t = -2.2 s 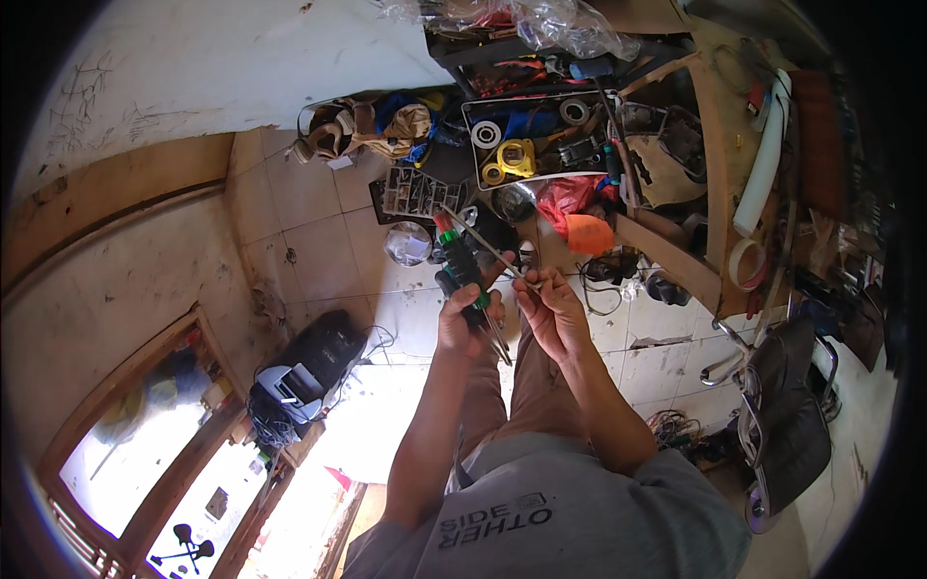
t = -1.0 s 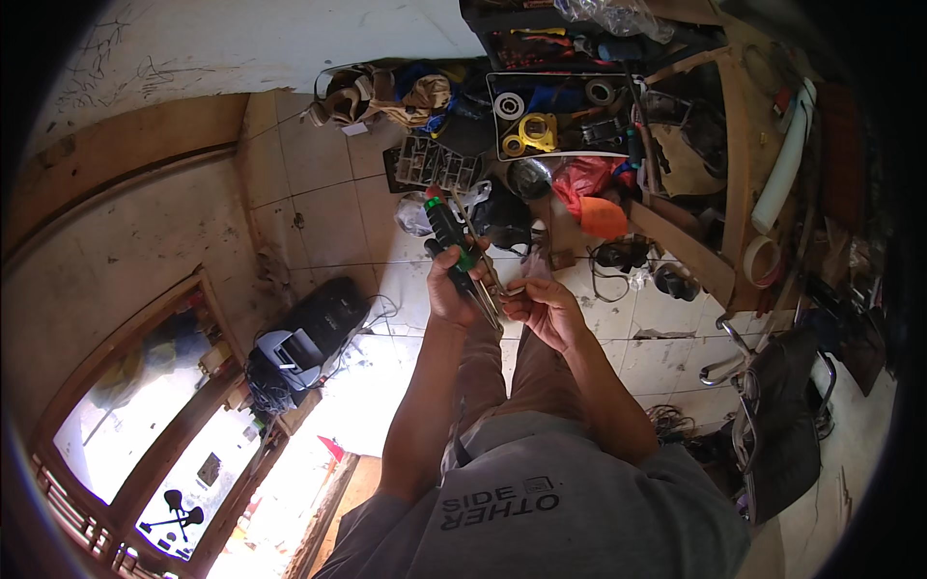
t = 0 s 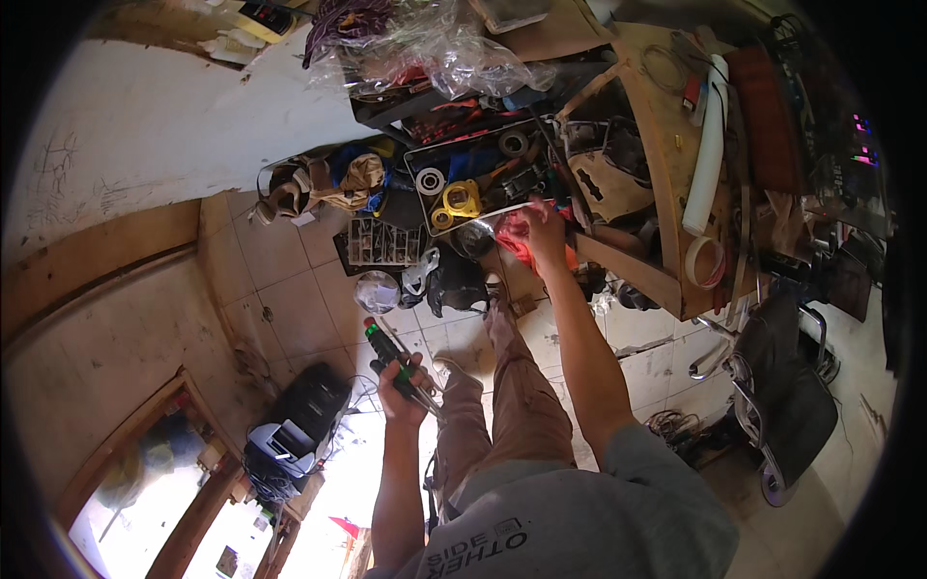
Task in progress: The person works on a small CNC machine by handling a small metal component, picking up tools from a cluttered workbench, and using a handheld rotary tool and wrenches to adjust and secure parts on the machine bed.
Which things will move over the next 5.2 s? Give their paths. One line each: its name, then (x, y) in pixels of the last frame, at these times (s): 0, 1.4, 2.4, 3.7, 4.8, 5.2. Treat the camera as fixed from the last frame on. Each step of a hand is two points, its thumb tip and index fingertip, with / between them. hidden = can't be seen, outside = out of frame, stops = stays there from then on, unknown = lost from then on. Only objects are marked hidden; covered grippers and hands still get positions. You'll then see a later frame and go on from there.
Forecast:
bunch of screwdrivers: (394, 359) (409, 377) (411, 378) (399, 383) (342, 453) (400, 413)
sliding T-handle socket wrench: (500, 211) (505, 211) (504, 212) (540, 211) (367, 429) (464, 398)
small teal-capped bit case: (380, 369) (395, 385) (398, 388) (386, 393) (330, 462) (377, 426)
large silver open-end wrench: hidden hidden hidden (523, 204) (352, 423) (457, 378)
left hand: (392, 363)/(404, 358) (410, 384)/(420, 379) (414, 385)/(423, 381) (402, 393)/(413, 387) (360, 483)/(362, 447) (425, 449)/(416, 419)
right hand: (521, 211)/(524, 199) (525, 200)/(526, 186) (517, 193)/(515, 193) (561, 214)/(570, 207) (354, 435)/(359, 430) (435, 395)/(435, 392)

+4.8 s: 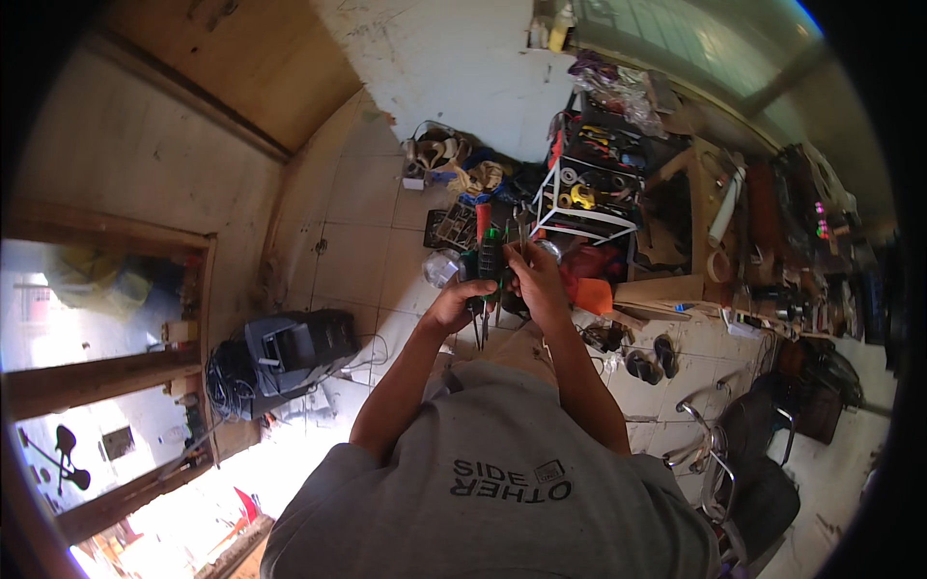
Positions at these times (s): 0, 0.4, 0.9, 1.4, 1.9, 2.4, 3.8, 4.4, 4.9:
bunch of screwdrivers: (487, 261) (551, 248) (587, 218) (606, 204) (611, 202) (608, 201) hidden hidden hidden
sliding T-handle socket wrench: (521, 249) (601, 248) (609, 239) (625, 221) (623, 220) (626, 237) (351, 264) (279, 141) (301, 72)
small teal-capped bit case: (469, 263) (530, 249) (572, 224) (594, 203) (609, 189) (590, 180) (300, 310) (250, 223) (249, 114)
large silver open-end wrench: (513, 239) (606, 227) hidden hidden hidden hidden (331, 248) (267, 137) (301, 61)
small silver wrench: hidden (591, 227) hidden hidden hidden hidden (331, 256) hidden hidden
left hand: (495, 286)/(504, 266) (561, 278)/(556, 261) (590, 249)/(582, 234) (608, 204)/(596, 210) (611, 197)/(599, 193) (590, 192)/(581, 188) (291, 311)/(302, 296) (243, 223)/(253, 215) (246, 111)/(254, 111)
right hand: (509, 248)/(505, 254) (589, 234)/(580, 243) (593, 224)/(588, 233) (620, 205)/(613, 217) (613, 203)/(608, 210) (620, 227)/(613, 233) (335, 249)/(330, 261) (267, 140)/(263, 146) (298, 63)/(292, 68)

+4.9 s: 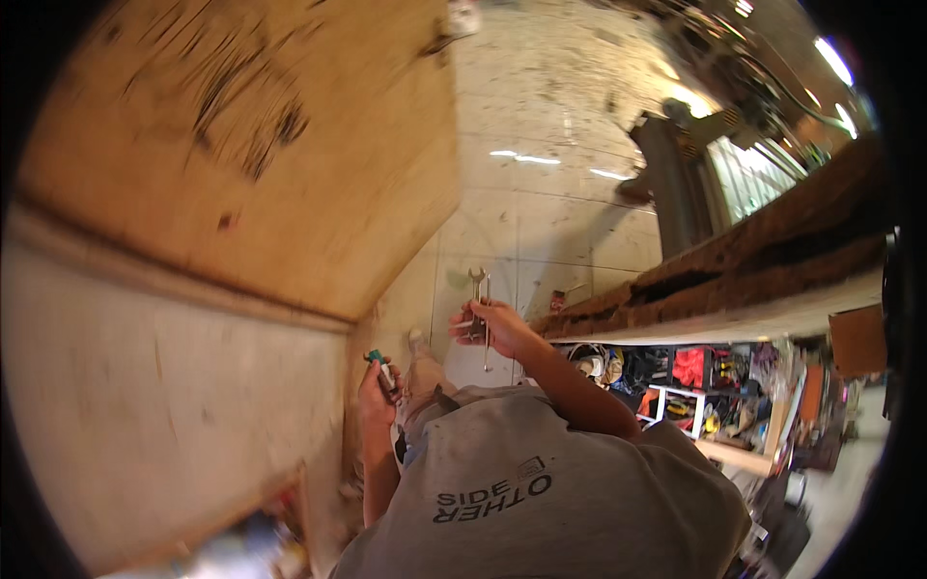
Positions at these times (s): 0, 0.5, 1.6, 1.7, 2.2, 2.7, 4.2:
sliding T-handle socket wrench: (487, 324) (539, 214) (634, 78) (645, 86) (716, 96) (740, 134) (770, 131)
small teal-capped bit case: (381, 368) (433, 180) (583, 37) (605, 42) (649, 54) (734, 101) (773, 177)
large silver open-end wrench: (478, 297) (541, 200) (638, 83) (655, 95) (724, 104) (747, 148) (772, 151)
left hand: (372, 361)/(385, 359) (442, 161)/(443, 177) (591, 30)/(589, 38) (614, 37)/(611, 43) (655, 51)/(655, 56) (739, 99)/(737, 103) (771, 173)/(776, 182)
right hand: (473, 300)/(463, 308) (547, 188)/(531, 198) (643, 73)/(635, 73) (661, 86)/(654, 85) (725, 97)/(722, 96) (753, 143)/(751, 145) (776, 135)/(769, 136)

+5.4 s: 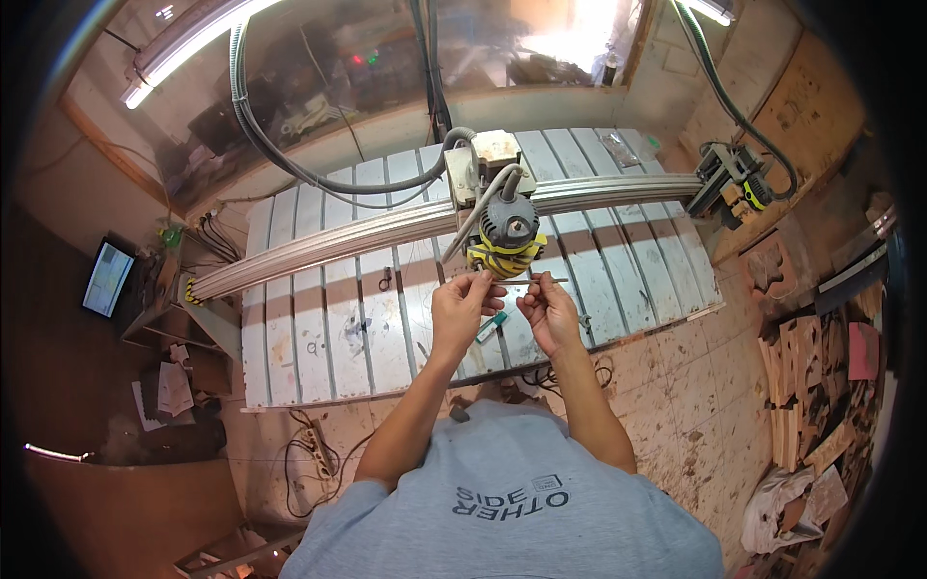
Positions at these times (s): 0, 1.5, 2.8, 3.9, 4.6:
sliding T-handle socket wrench: (524, 281) (492, 295) (447, 302) (455, 307) (460, 281)
left hand: (485, 269)/(497, 282) (400, 300)/(408, 299) (472, 291)/(484, 285) (446, 316)/(442, 313) (444, 293)/(433, 294)
right hand: (551, 274)/(537, 278) (487, 314)/(494, 297) (471, 317)/(468, 312) (483, 284)/(468, 296) (484, 273)/(468, 289)

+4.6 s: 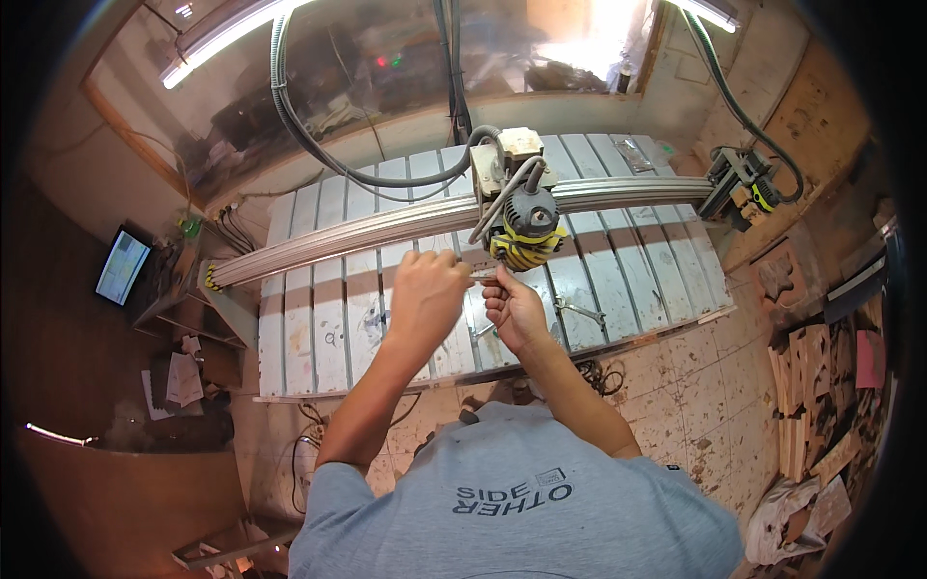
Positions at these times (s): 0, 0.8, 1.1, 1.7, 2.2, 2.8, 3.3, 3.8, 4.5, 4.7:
sliding T-handle socket wrench: (482, 271) (504, 285) (504, 291) (529, 246) (496, 292) (489, 281) (440, 297) (624, 278) (588, 266) (595, 264)
left hand: (467, 280)/(457, 281) (487, 299)/(489, 293) (496, 297)/(501, 295) (467, 292)/(482, 287) (424, 315)/(440, 314) (486, 279)/(495, 282) (477, 299)/(482, 266) (523, 310)/(533, 297) (554, 262)/(562, 259) (554, 259)/(564, 259)
right hand: (505, 266)/(489, 281) (525, 279)/(509, 284) (518, 306)/(503, 319) (552, 266)/(554, 235) (474, 320)/(476, 295) (495, 286)/(490, 272) (487, 292)/(490, 288) (588, 278)/(580, 277) (576, 264)/(566, 262) (580, 262)/(570, 260)

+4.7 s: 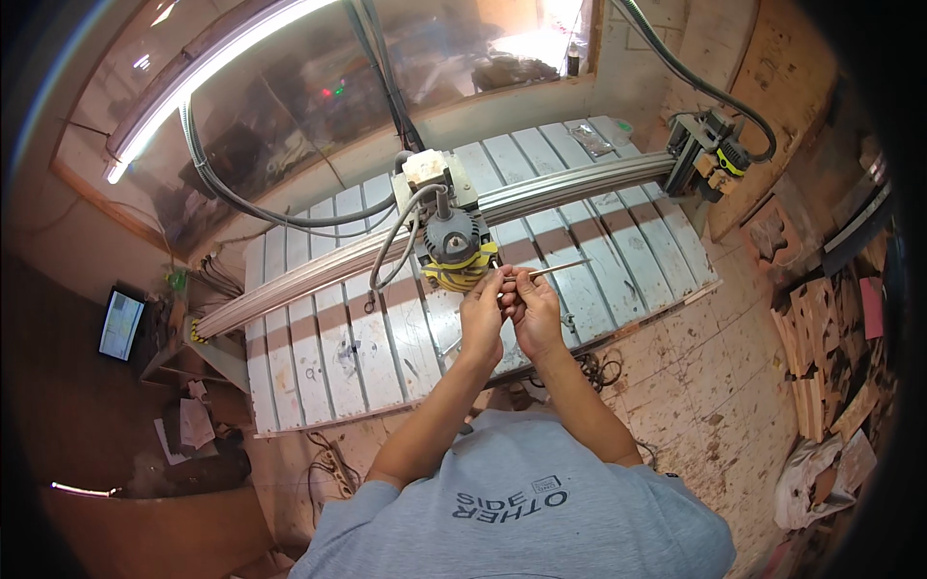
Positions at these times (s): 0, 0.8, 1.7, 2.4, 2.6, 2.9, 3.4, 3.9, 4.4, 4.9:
sliding T-handle socket wrench: (542, 271) (461, 302) (538, 278) (524, 283) (536, 268) (553, 265) (550, 256) (547, 257) (488, 301) (455, 280)
left hand: (496, 273)/(509, 271) (452, 344)/(462, 334) (489, 298)/(506, 295) (493, 287)/(505, 282) (495, 287)/(508, 281) (497, 280)/(511, 278) (493, 273)/(508, 275) (493, 286)/(507, 279) (440, 349)/(452, 338) (409, 364)/(415, 356)
right hand: (525, 272)/(515, 272) (443, 327)/(444, 308) (525, 276)/(513, 285) (524, 275)/(507, 280) (522, 270)/(509, 277) (516, 276)/(512, 281) (516, 271)/(509, 277) (512, 270)/(517, 265) (448, 327)/(449, 307) (470, 285)/(466, 273)

